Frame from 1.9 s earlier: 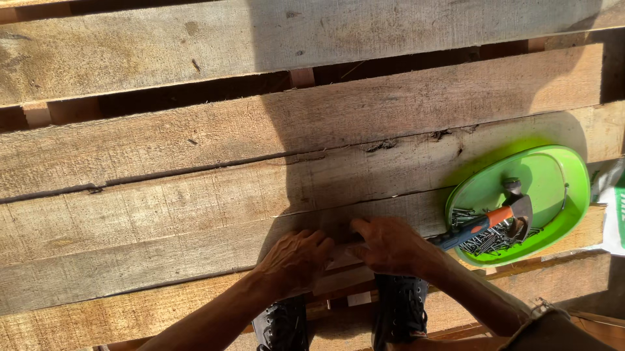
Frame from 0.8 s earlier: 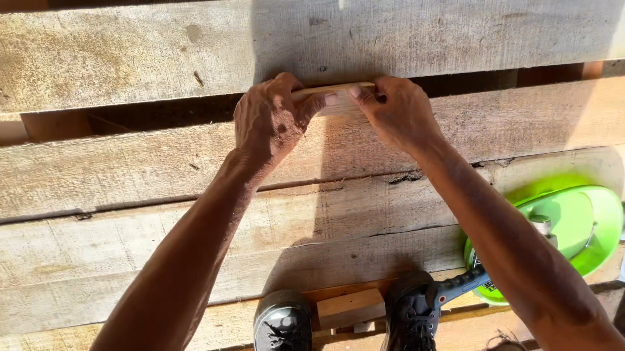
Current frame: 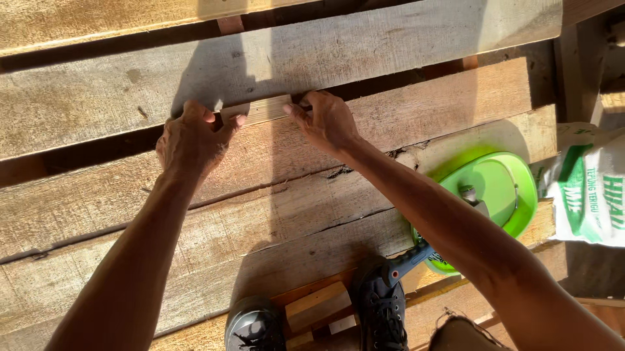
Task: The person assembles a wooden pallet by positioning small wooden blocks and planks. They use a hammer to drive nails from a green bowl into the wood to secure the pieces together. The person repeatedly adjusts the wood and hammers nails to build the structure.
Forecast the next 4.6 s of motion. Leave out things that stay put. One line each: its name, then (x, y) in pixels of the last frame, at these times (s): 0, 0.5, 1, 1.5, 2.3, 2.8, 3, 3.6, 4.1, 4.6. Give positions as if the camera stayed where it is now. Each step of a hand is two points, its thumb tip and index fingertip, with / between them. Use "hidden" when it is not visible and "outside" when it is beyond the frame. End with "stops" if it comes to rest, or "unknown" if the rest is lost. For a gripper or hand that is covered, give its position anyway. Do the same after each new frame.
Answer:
small wooden block with protruding nails: (317, 306) (317, 306) (317, 306) (317, 306) (317, 306) (317, 306) (317, 306) (306, 312) (259, 96) (252, 79)
green bowl of nails: (478, 205) (478, 205) (469, 210) (442, 199) (246, 189) (225, 44) (241, 39) (249, 48) stops
claw hammer with blue and orange handle: (420, 253) (420, 253) (420, 253) (423, 229) (212, 241) (163, 72) (186, 60) (192, 59) stops
left hand: (238, 120)/(209, 121) (245, 180)/(219, 166) (354, 246)/(334, 245) (386, 209)/(365, 198) (203, 261)/(161, 221) (156, 77)/(129, 24) (176, 58)/(151, 52) (291, 260)/(282, 252) (252, 113)/(245, 84) (263, 133)/(247, 123)
right hand: (283, 106)/(297, 109) (482, 152)/(498, 149) (513, 220)/(534, 222) (488, 221)/(500, 210) (316, 195)/(326, 183) (290, 86)/(302, 77) (299, 77)/(311, 74) (332, 307)/(310, 296) (269, 113)/(263, 82) (384, 131)/(393, 118)

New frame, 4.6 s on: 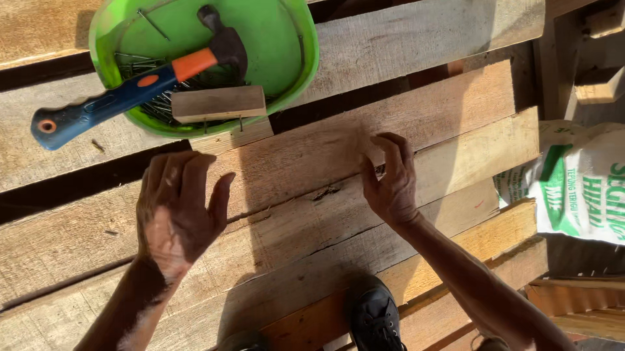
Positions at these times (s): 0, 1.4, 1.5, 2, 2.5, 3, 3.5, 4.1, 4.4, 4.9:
long gray plank with red mark: (283, 286) (264, 296) (265, 294) (278, 294) (281, 275) (172, 325) outside outside outside hidden
left hand: (229, 171)/(210, 160) (239, 301)/(225, 298) (245, 304)/(226, 299) (259, 319)/(213, 329) (258, 315)/(207, 342) outside outside outside (25, 282)/(12, 277) (191, 114)/(178, 79)
right hand: (364, 152)/(372, 138) (483, 157)/(485, 177) (493, 153)/(496, 178) (534, 155)/(533, 177) (470, 174)/(457, 176) (202, 276)/(200, 255) outside (182, 310)/(192, 309) (233, 179)/(239, 179) (299, 113)/(299, 112)

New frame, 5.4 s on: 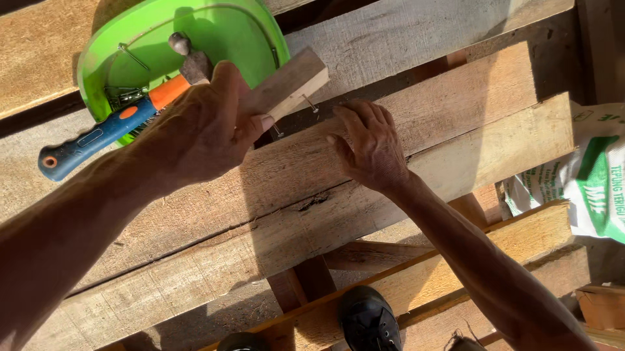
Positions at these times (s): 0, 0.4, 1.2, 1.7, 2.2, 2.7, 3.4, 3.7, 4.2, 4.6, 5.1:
small wooden block with protruding nails: (283, 90) (466, 42) (478, 51) (465, 53) stops
long reddish-brown plank: (273, 177) (273, 177) (273, 177) (273, 177) (254, 183) (255, 183) (253, 178) (254, 178) (255, 181) (249, 181) (236, 189)
left hand: (265, 122)/(240, 104) (444, 65)/(448, 23) (444, 73)/(459, 51) (290, 195)/(278, 167) (191, 193)/(165, 194) (195, 188)/(168, 199) (185, 188)/(157, 194) (188, 186)/(157, 194) (194, 187)/(163, 197) (189, 185)/(159, 195) (174, 171)/(145, 173)
right hand: (326, 137)/(335, 112) (329, 154)/(335, 114) (471, 121)/(491, 106) (346, 196)/(357, 160) (343, 195)/(339, 173) (341, 186)/(332, 163) (329, 189)/(317, 146) (326, 189)/(325, 151) (330, 185)/(334, 151) (329, 183)/(333, 151) (305, 161)/(316, 143)

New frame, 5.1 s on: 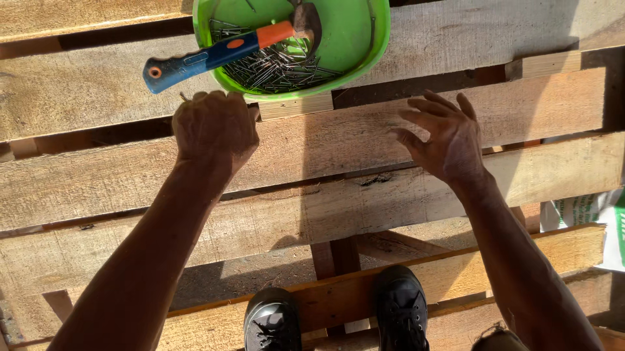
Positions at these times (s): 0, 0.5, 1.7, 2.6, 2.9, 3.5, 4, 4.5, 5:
claw hammer with blue and orange handle: (234, 47) (238, 31) (214, 71) (264, 170) (262, 179) (242, 187) (246, 217) (260, 182) (247, 166)
left hand: (256, 117)/(229, 112) (254, 37)/(219, 17) (231, 85)/(216, 107) (265, 191)/(254, 190) (267, 195)/(252, 192) (251, 208)/(238, 211) (251, 237)/(245, 236) (262, 204)/(249, 206) (252, 195)/(239, 200)
right hand: (387, 131)/(399, 117) (306, 76)/(314, 59) (337, 62)/(337, 45) (301, 128)/(297, 121) (304, 127)/(296, 120) (301, 147)/(306, 129) (323, 173)/(322, 154) stops

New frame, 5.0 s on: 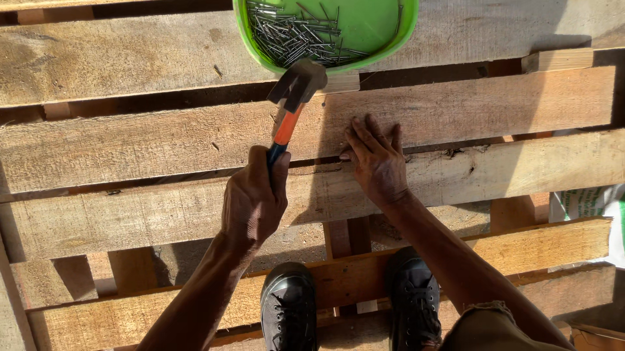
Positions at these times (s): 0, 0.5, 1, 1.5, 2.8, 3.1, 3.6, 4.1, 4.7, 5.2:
claw hammer with blue and orange handle: (282, 137) (300, 173) (295, 143) (300, 157) (282, 168) (282, 167) (280, 166) (298, 186) (304, 192) (307, 186)
steel nail: hidden hidden hidden hidden (353, 2) (368, 123) (328, 149) hidden hidden hidden
left hand: (286, 164)/(271, 170) (296, 180)/(283, 182) (301, 164)/(282, 170) (304, 170)/(282, 174) (284, 182)/(269, 187) (285, 178)/(269, 192) (283, 181)/(269, 194) (300, 209)/(279, 212) (306, 216)/(286, 217) (307, 213)/(282, 213)
right hand: (340, 156)/(344, 133) (341, 157)/(344, 133) (342, 156)/(344, 134) (341, 156)/(343, 133) (353, 15)/(347, 12) (369, 121)/(363, 111) (328, 145)/(326, 139) (332, 147)/(324, 145) (349, 157)/(354, 141) (357, 147)/(358, 146)

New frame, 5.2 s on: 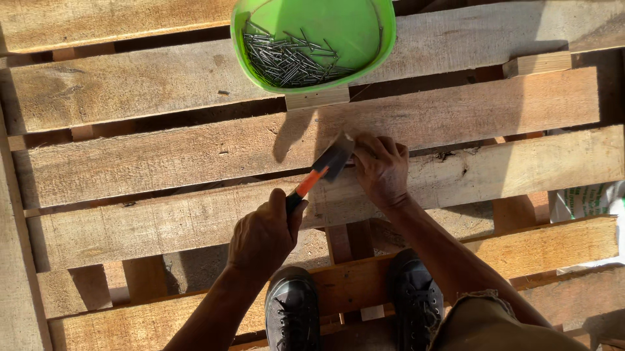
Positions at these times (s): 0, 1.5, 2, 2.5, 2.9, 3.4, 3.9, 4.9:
claw hammer with blue and orange handle: (305, 185) (303, 184) (299, 185) (284, 165) (276, 146) (291, 137) stops
long pale plank with dark knots: (324, 200) (324, 200) (324, 200) (324, 200) (324, 200) (324, 200) (339, 197) (330, 210)
left hand: (304, 209)/(282, 210) (306, 204)/(286, 208) (298, 204)/(278, 207) (291, 175)/(269, 169) (285, 146)/(266, 141) (295, 142)/(283, 128) (259, 241)/(242, 189) (273, 248)/(263, 200)
right hand: (353, 151)/(354, 150) (353, 154)/(355, 151) (352, 155)/(353, 147) (375, 168)/(380, 154) (375, 226)/(383, 210) (324, 240)/(329, 223) (371, 225)/(369, 172) (376, 227)/(358, 171)

